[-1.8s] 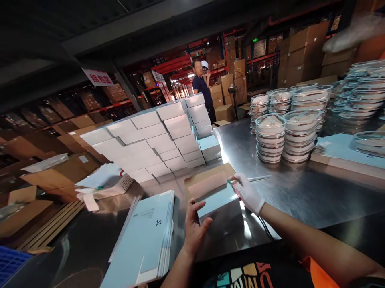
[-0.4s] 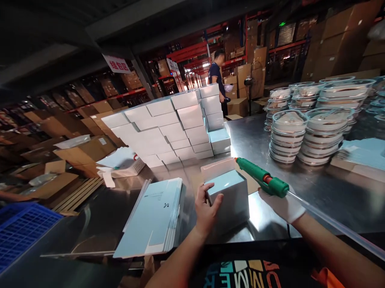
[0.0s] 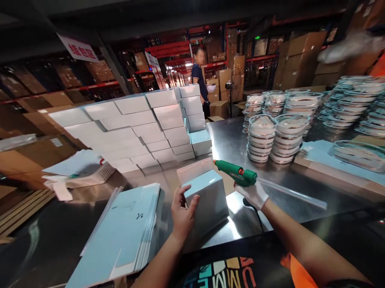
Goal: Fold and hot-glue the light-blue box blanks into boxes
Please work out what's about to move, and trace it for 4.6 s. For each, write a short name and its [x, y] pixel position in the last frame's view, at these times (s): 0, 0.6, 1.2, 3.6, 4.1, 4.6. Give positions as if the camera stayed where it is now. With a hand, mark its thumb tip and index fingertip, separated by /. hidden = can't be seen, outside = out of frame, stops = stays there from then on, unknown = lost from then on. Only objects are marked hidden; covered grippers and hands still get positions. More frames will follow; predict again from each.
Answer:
light-blue cardboard box: [206, 198] [208, 201] [209, 204] [200, 135] stops
light-blue cardboard box: [122, 236] [122, 236] [122, 236] [174, 189] [192, 199] [192, 195]
left hand: [197, 194]/[191, 187] [194, 198]/[192, 189] [198, 209]/[200, 197] [159, 195]/[157, 195] [175, 216]/[185, 199] [187, 205]/[154, 181]
right hand: [230, 180]/[232, 185] [213, 177]/[209, 171] [219, 202]/[213, 192] [201, 172]/[201, 156] [216, 203]/[213, 165] [211, 209]/[206, 177]

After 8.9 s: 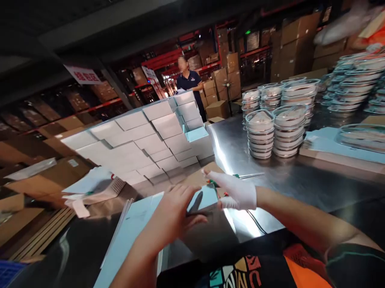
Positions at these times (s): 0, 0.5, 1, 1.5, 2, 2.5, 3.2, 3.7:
light-blue cardboard box: [208, 218] [195, 182] [204, 182] [242, 123] [254, 116] [253, 140] [219, 199] [216, 202]
lidded glass food container: [260, 121] [260, 121] [259, 122] [264, 128] [279, 127] [306, 96] [227, 189] hidden
left hand: [202, 212]/[198, 192] [181, 205]/[167, 192] [196, 206]/[185, 193] [232, 144]/[243, 147] [244, 138]/[253, 138] [241, 166]/[232, 154] [206, 225]/[192, 205] [214, 229]/[198, 205]
right hand: [213, 196]/[205, 163] [263, 121]/[262, 124] [257, 129]/[260, 125] [259, 134]/[258, 137] [271, 133]/[270, 136] [316, 90]/[313, 90] [224, 171]/[231, 175] [232, 203]/[229, 174]

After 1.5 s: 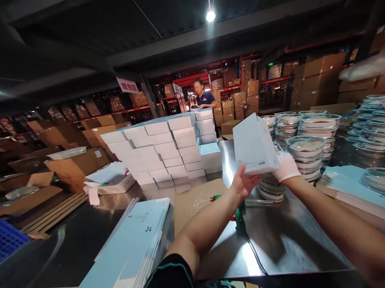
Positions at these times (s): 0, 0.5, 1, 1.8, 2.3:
light-blue cardboard box: [254, 146] [267, 141] [264, 164] [221, 218] [217, 220]
lidded glass food container: [277, 154] [292, 156] [320, 131] [230, 206] hidden
left hand: [242, 163]/[252, 169] [254, 161]/[264, 162] [247, 187]/[241, 174] [203, 243]/[192, 217] [210, 251]/[199, 220]
right hand: [271, 158]/[270, 161] [283, 160]/[283, 163] [331, 128]/[329, 126] [230, 188]/[237, 194] [234, 225]/[235, 193]

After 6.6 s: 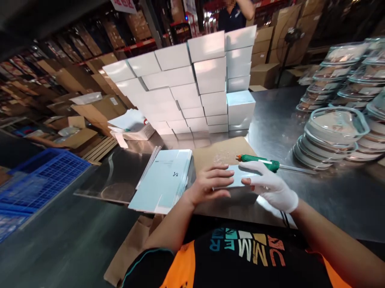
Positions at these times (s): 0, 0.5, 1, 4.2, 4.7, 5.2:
green hot-glue gun: [262, 164] [262, 164] [262, 164] hidden [282, 158] [290, 209]
light-blue cardboard box: [237, 189] [251, 128] hidden [250, 95] stops
light-blue cardboard box: [162, 180] [162, 180] [162, 180] [237, 189] [239, 195] [252, 196]
left hand: [230, 195]/[237, 179] [193, 167]/[184, 149] [164, 172]/[153, 171] [234, 183]/[224, 164] [225, 179]/[216, 162] [238, 184]/[231, 165]
right hand: [250, 187]/[242, 177] [260, 131]/[268, 119] unknown

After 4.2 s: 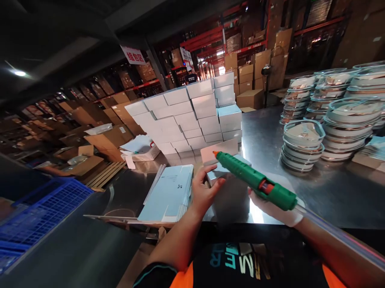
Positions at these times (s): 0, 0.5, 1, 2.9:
green hot-glue gun: hidden [263, 161] [268, 195] [268, 195]
light-blue cardboard box: [227, 184] [228, 188] [240, 189] [242, 195]
lidded glass food container: [304, 134] [304, 134] [304, 134] [249, 176]
left hand: [224, 178]/[216, 167] [216, 175]/[210, 166] [226, 178]/[223, 168] [234, 207]/[224, 189]

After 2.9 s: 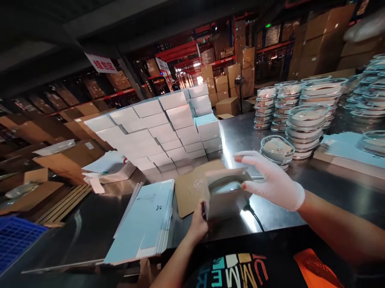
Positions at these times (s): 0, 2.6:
light-blue cardboard box: [226, 204] [210, 198]
left hand: [219, 220]/[207, 201] [196, 194]/[194, 185]

